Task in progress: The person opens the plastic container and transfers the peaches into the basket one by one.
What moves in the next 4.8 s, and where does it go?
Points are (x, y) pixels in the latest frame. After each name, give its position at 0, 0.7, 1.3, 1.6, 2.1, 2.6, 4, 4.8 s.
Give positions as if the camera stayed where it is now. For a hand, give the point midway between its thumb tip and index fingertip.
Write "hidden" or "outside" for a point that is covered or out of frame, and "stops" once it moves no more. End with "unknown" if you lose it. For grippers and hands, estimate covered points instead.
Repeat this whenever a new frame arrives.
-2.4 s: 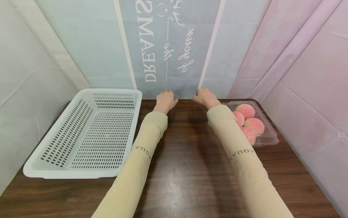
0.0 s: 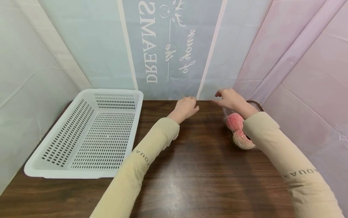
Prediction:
left hand: (199, 105) (206, 108) (210, 113) (212, 113) (217, 113) (221, 114) (227, 118) (230, 121)
right hand: (218, 98) (227, 102) (233, 104) (236, 106) (240, 107) (244, 108) (259, 111) (263, 119)

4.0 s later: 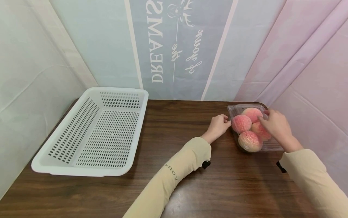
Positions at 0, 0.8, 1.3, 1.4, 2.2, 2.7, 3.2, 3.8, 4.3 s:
clear plastic container of peaches: (253, 127) (253, 127) (253, 127) (253, 127) (251, 126) (247, 126) (244, 125) (242, 126) (240, 126)
left hand: (233, 120) (236, 124) (240, 129) (240, 130) (242, 130) (239, 129) (233, 126) (228, 124) (224, 121)
right hand: (267, 114) (271, 123) (271, 127) (271, 126) (270, 122) (266, 119) (262, 116) (259, 115) (256, 116)

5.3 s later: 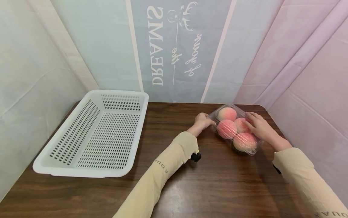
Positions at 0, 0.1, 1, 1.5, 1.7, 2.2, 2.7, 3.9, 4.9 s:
left hand: (215, 120) (215, 120) (210, 120) (210, 119) (211, 119) (210, 119) (210, 120) (210, 120) (207, 118)
right hand: (249, 118) (248, 118) (242, 117) (242, 118) (244, 118) (253, 119) (264, 118) (270, 129) (263, 129)

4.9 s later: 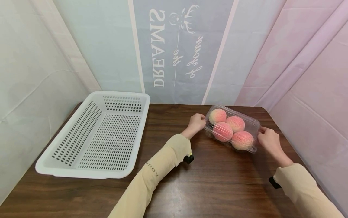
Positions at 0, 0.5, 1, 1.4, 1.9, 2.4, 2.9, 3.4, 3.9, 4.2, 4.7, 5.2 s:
clear plastic container of peaches: (232, 128) (229, 128) (226, 127) (224, 127) (220, 127) (216, 127) (213, 127) (209, 127) (205, 128) (204, 128) (201, 129) (200, 130)
left hand: (208, 119) (205, 120) (202, 126) (199, 126) (195, 124) (192, 122) (189, 121) (186, 120) (183, 120) (182, 120) (180, 122) (177, 121)
right hand: (264, 131) (260, 129) (258, 127) (255, 127) (251, 124) (246, 123) (243, 123) (239, 122) (235, 122) (233, 122) (230, 123) (229, 123)

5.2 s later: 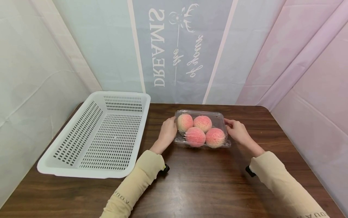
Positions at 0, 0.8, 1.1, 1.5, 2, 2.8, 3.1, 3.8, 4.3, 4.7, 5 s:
right hand: (230, 123) (227, 124) (226, 124) (228, 128) (229, 132) (230, 140) (231, 142) (231, 143) (230, 143) (230, 145) (229, 146)

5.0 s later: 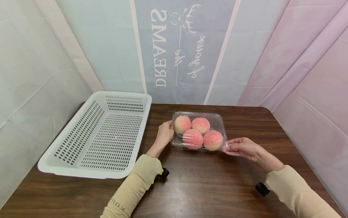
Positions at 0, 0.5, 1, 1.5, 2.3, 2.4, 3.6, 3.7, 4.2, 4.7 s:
left hand: (175, 123) (174, 123) (174, 125) (174, 127) (174, 132) (174, 133) (174, 137) (174, 138) stops

